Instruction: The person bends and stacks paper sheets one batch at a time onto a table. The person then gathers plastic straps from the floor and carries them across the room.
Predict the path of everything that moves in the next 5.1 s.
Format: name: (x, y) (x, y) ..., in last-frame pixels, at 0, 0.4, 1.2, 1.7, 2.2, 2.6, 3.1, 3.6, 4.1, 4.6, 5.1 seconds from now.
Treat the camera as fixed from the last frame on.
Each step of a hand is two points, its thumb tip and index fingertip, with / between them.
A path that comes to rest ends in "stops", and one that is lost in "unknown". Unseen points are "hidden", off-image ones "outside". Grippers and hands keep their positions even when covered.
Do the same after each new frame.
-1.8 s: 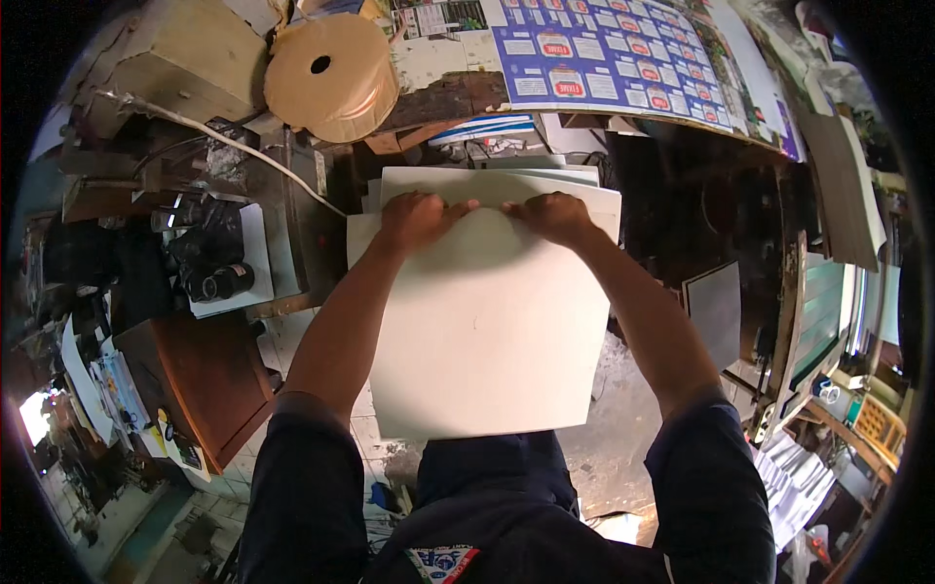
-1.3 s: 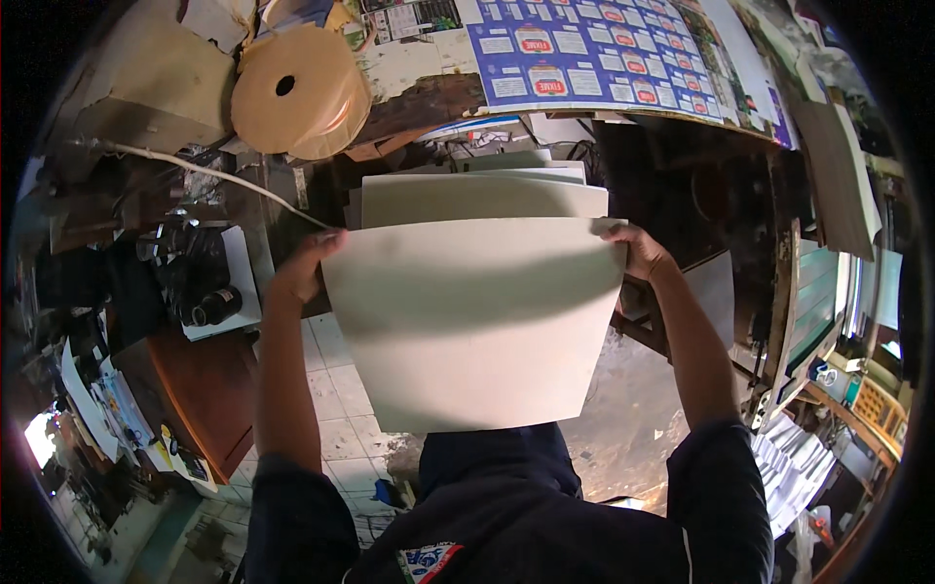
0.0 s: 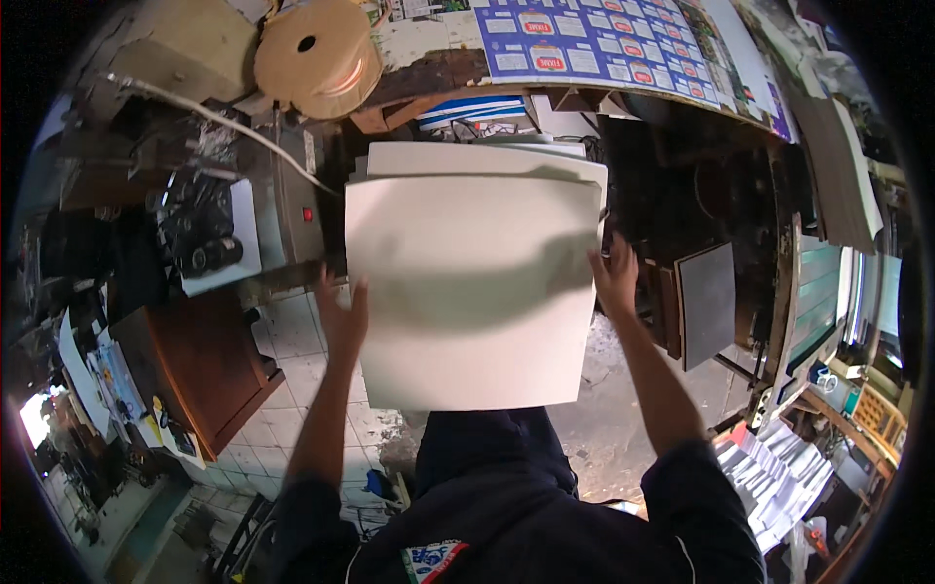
batch of cream paper sheets: (473, 289) (467, 297) (483, 323) (494, 345) (479, 289) (479, 289) (468, 277) (555, 321) (845, 371) (860, 330) hidden
left hand: (355, 287)/(315, 270) (362, 397)/(359, 388) (482, 401)/(474, 388) (488, 402)/(470, 389) (483, 387)/(464, 382) (384, 382)/(349, 380) (380, 351)/(380, 371) (353, 411)/(374, 402) unknown
right hand: (580, 254)/(601, 236) (564, 382)/(563, 376) (597, 368)/(592, 366) (512, 395)/(527, 378) (502, 379)/(511, 366) (583, 356)/(600, 343) (590, 316)/(605, 309) (723, 335)/(701, 352) (874, 302)/(846, 253) (875, 327)/(867, 304) (833, 99)/(816, 94)

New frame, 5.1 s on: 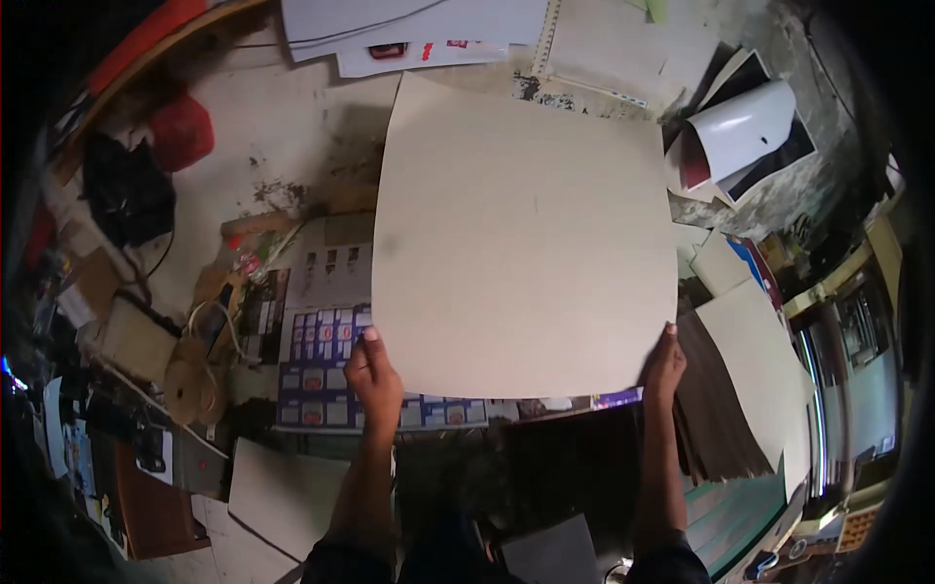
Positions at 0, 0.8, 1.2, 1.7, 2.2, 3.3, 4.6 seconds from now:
batch of cream paper sheets: (526, 245) (496, 272) (497, 270) (492, 282) stops
single cream and white sheet: (289, 504) (289, 504) (289, 504) (289, 504) (289, 504) (289, 504) (264, 546)
black plastic straps: (266, 540) (266, 540) (266, 540) (266, 540) (317, 557) outside hidden
left hand: (366, 334)/(386, 339) (434, 344)/(404, 316) (431, 366)/(417, 336) (420, 444)/(381, 423) (326, 560)/(308, 552) outside outside
right hand: (670, 328)/(649, 333) (590, 337)/(611, 307) (595, 347)/(602, 324) (570, 415)/(590, 391) outside outside (432, 531)/(446, 516)

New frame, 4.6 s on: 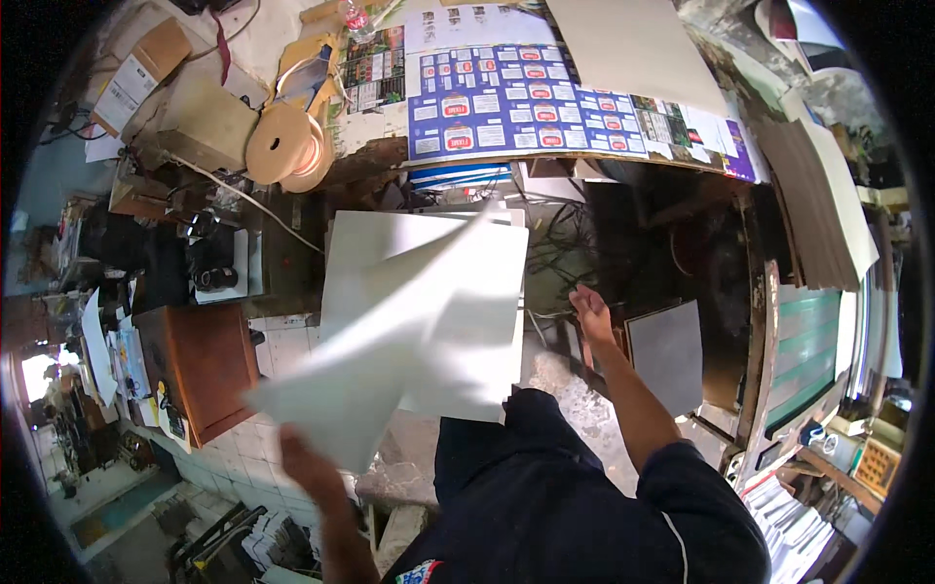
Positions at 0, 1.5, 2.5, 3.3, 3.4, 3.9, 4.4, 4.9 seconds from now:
batch of cream paper sheets: (467, 336) (467, 336) (435, 311) (434, 325) (441, 330) (466, 313) (464, 307) (441, 283)
single cream and white sheet: (373, 343) (407, 332) hidden hidden hidden hidden hidden hidden
right hand: (572, 296)/(579, 283) (410, 301)/(384, 274) (507, 308)/(517, 301) (433, 319)/(456, 282) (457, 320)/(482, 292) (506, 407)/(516, 400) (510, 404)/(530, 397) (507, 396)/(524, 389)

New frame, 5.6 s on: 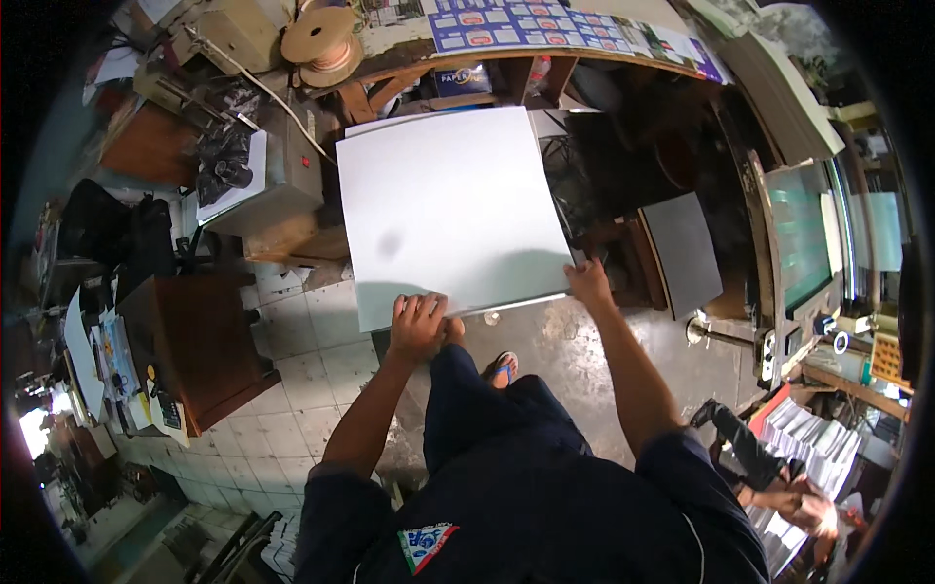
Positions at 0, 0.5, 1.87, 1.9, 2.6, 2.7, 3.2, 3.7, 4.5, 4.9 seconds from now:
batch of cream paper sheets: (450, 216) (429, 190) (383, 129) (372, 115) (430, 207) (425, 204) (425, 190) (429, 208) (437, 234) (432, 234)
left hand: (446, 316)/(442, 298) (421, 215)/(397, 221) (379, 118)/(335, 164) (368, 101)/(321, 151) (346, 170)/(341, 178) (334, 156)/(344, 161) (364, 176)/(355, 157) (354, 171)/(345, 163) (355, 339)/(351, 335) (358, 336)/(349, 333)
right hand: (562, 268)/(572, 268) (462, 205)/(490, 201) (441, 110)/(501, 116) (433, 87)/(498, 97) (532, 133)/(530, 138) (525, 142)/(519, 140) (482, 158)/(482, 135) (504, 158)/(502, 137) (555, 301)/(554, 296) (554, 294)/(553, 292)

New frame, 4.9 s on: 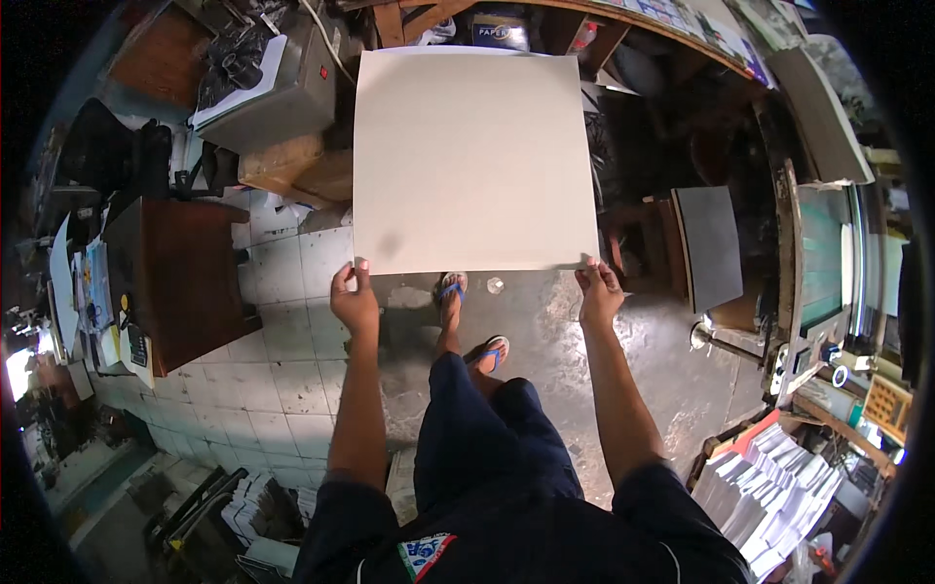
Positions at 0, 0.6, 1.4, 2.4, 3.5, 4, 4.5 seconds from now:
batch of cream paper sheets: (473, 164) (488, 140) (508, 136) (496, 189) (804, 53) hidden outside
left hand: (365, 265)/(355, 261) (475, 236)/(468, 216) (459, 232)/(436, 226) (354, 279)/(371, 286) unknown
right hand: (595, 260)/(592, 258) (511, 241)/(531, 214) (491, 239)/(508, 231) (634, 222)/(624, 253) (861, 121)/(841, 106) unknown

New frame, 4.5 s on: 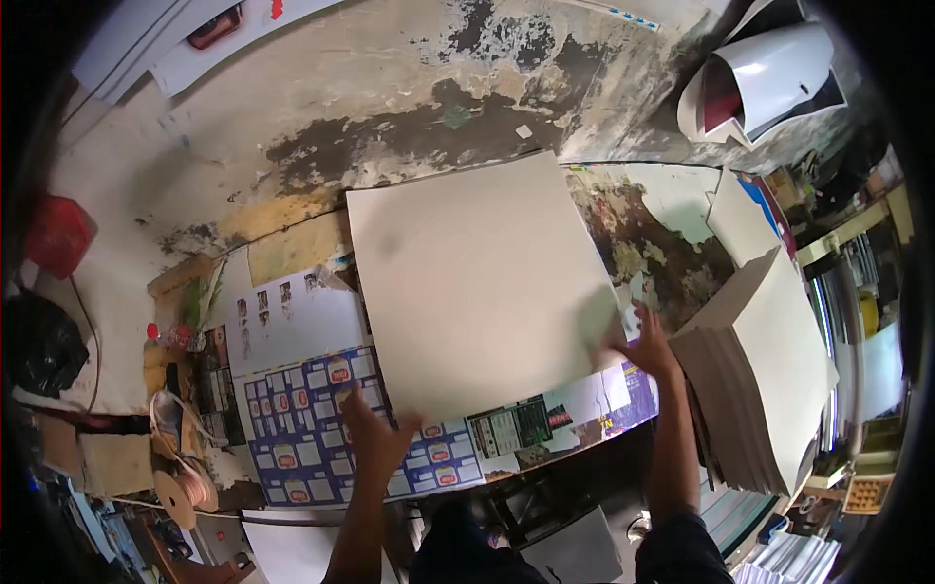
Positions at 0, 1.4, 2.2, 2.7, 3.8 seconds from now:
batch of cream paper sheets: (479, 286) (486, 422) (528, 349) stops
batch of white-faced paper sheets: (299, 552) (299, 552) (299, 552) (299, 552) (324, 580)
left hand: (410, 408)/(373, 394) (399, 516)/(382, 495) (397, 526)/(369, 513) outside outside
right hand: (614, 331)/(637, 308) (506, 529)/(488, 528) (553, 520)/(554, 514) outside outside

